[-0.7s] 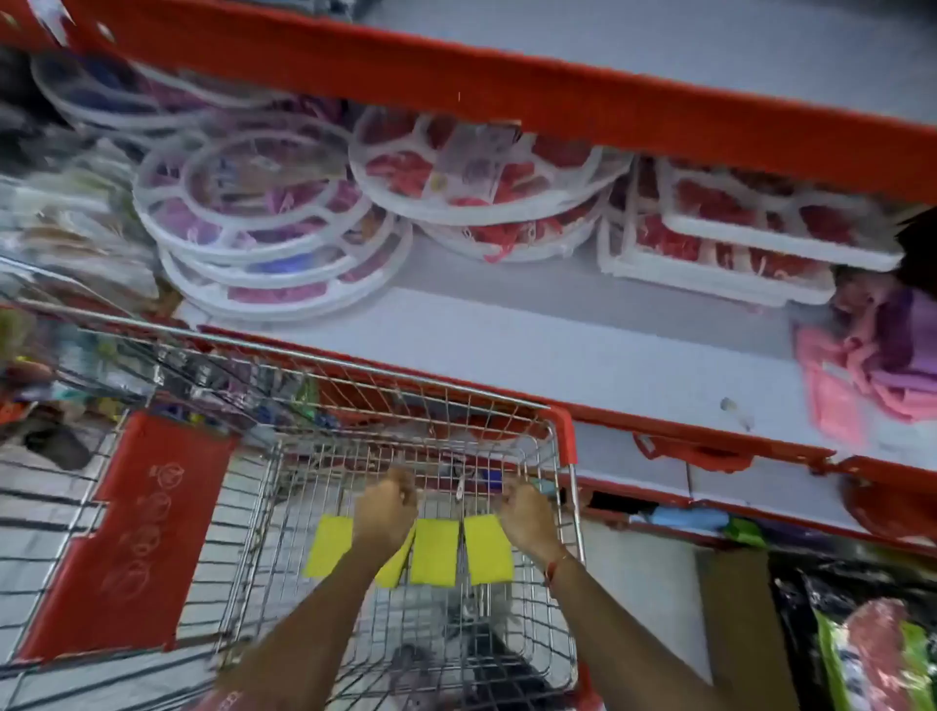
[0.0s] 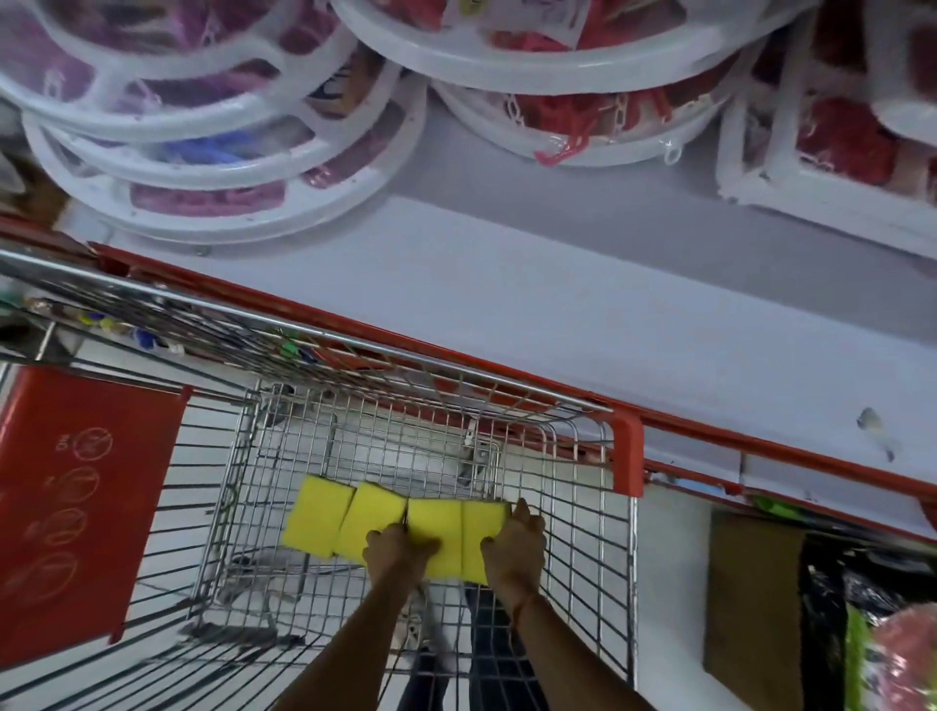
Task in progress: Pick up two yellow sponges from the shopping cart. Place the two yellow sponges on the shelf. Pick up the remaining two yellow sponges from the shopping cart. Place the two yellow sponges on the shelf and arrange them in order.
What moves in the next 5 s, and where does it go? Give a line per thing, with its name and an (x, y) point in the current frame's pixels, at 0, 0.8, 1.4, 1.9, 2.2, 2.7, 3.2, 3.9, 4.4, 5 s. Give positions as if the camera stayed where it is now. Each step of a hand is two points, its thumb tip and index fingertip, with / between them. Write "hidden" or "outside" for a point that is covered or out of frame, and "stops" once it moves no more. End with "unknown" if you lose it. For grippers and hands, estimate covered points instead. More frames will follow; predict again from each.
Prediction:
yellow sponge: (435, 537) (428, 520) hidden hidden outside outside stops
yellow sponge: (485, 540) (528, 508) hidden hidden outside outside stops
yellow sponge: (318, 516) (318, 516) (318, 516) (318, 516) (318, 516) (318, 516) (318, 516) (321, 514) (330, 517) (313, 459)
yellow sponge: (369, 522) (369, 522) (369, 522) (369, 522) (369, 522) (369, 522) (369, 522) (369, 522) (382, 518) (429, 483)
left hand: (441, 540)/(406, 539) (431, 509)/(380, 527) unknown
right hand: (490, 543)/(517, 507) (537, 501)/(553, 476) unknown

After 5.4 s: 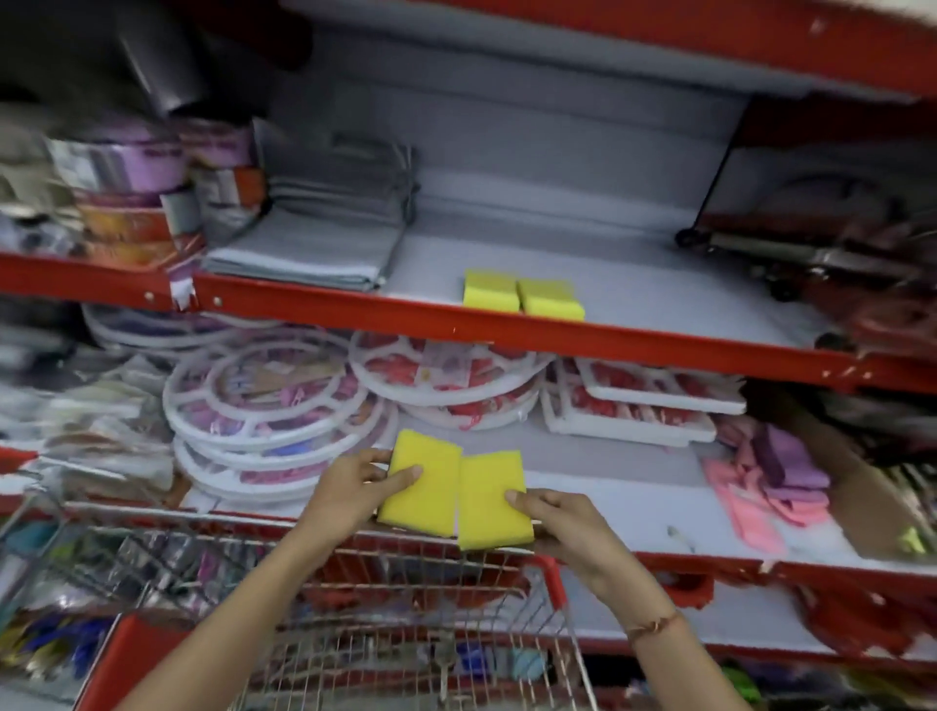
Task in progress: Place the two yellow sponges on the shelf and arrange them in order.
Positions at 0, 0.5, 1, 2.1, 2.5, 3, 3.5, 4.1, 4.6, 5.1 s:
yellow sponge: (492, 290) (492, 290) (492, 290) (504, 285) (515, 287) stops
yellow sponge: (422, 482) (565, 285) (636, 286) (623, 305) stops
yellow sponge: (493, 500) (624, 315) (678, 302) (685, 314) (685, 314) (685, 314) (685, 314) (685, 314) (677, 314) (677, 312)
left hand: (422, 470)/(408, 462) (550, 277)/(517, 252) (631, 279)/(593, 247) (520, 289)/(502, 271) (535, 293)/(518, 275) (535, 299)/(521, 279) (579, 299)/(565, 279) stops
right hand: (510, 501)/(503, 506) (642, 312)/(636, 301) (687, 294)/(695, 289) (546, 294)/(544, 284) (557, 297)/(556, 284) (560, 302)/(555, 289) (616, 288)/(612, 275) (616, 309)/(606, 294) (671, 312)/(662, 306) (660, 311)/(652, 298)

